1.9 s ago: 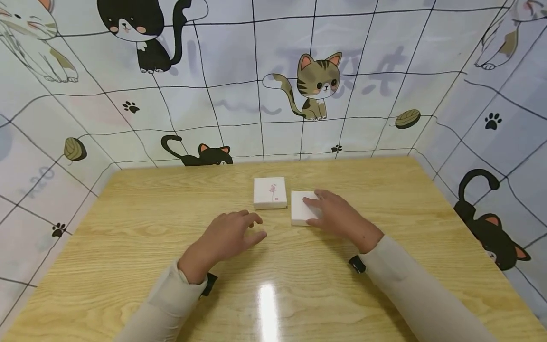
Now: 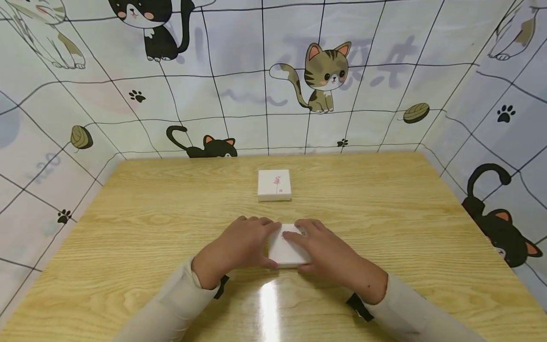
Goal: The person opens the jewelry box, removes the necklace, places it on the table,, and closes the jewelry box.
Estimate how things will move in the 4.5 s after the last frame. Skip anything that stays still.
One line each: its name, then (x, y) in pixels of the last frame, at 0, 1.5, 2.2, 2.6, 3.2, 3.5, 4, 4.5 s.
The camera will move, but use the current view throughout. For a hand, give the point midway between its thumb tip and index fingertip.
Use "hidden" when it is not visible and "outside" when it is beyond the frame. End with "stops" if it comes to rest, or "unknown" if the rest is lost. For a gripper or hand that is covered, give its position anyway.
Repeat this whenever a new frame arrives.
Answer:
left hand: (282, 247) (288, 250) (290, 252) (294, 249) (296, 246) stops

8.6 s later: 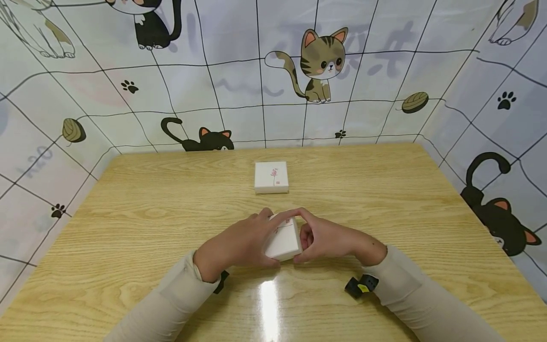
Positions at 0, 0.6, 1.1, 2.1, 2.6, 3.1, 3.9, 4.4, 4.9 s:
white jewelry box lid with pink print: (281, 237) (282, 237) (282, 237) (281, 237) (280, 236) (279, 234) (263, 221) (235, 232) (235, 232)
left hand: (292, 240) (292, 240) (292, 240) (292, 240) (292, 238) (291, 237) (271, 223) (243, 232) (239, 235)

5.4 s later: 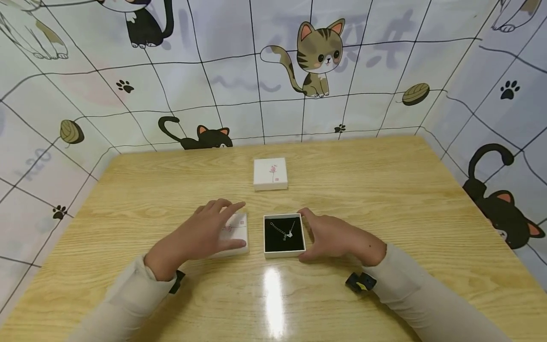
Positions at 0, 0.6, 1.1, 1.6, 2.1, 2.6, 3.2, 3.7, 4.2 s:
left hand: (249, 226) (283, 231) (284, 234) (282, 235) stops

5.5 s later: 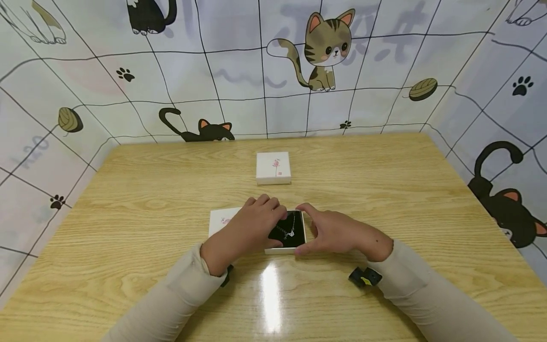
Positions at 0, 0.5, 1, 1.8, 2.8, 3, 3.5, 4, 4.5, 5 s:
left hand: (285, 234) (286, 226) (288, 220) (289, 213) (288, 218) (286, 219) (278, 218) stops

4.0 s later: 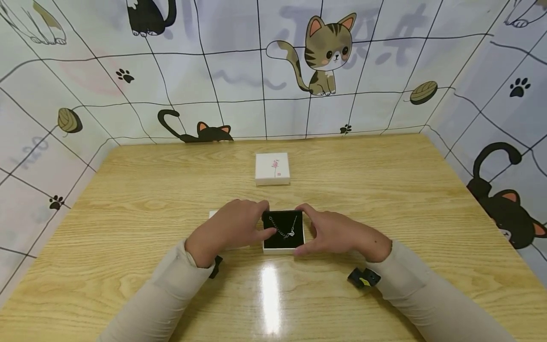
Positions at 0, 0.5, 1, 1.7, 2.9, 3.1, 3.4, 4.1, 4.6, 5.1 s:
black pad with silver necklace: (283, 229) (285, 228) (286, 228) (287, 228) (288, 227) (289, 226) (288, 226) (290, 224) (289, 224) (282, 215)
left hand: (274, 225) (275, 224) (276, 226) (278, 228) (280, 226) (280, 226) (280, 225) (283, 221) (283, 219) (281, 208)
right hand: (297, 232) (298, 229) (298, 229) (299, 227) (298, 228) (298, 229) (296, 229) (295, 232) (295, 231) (312, 212)

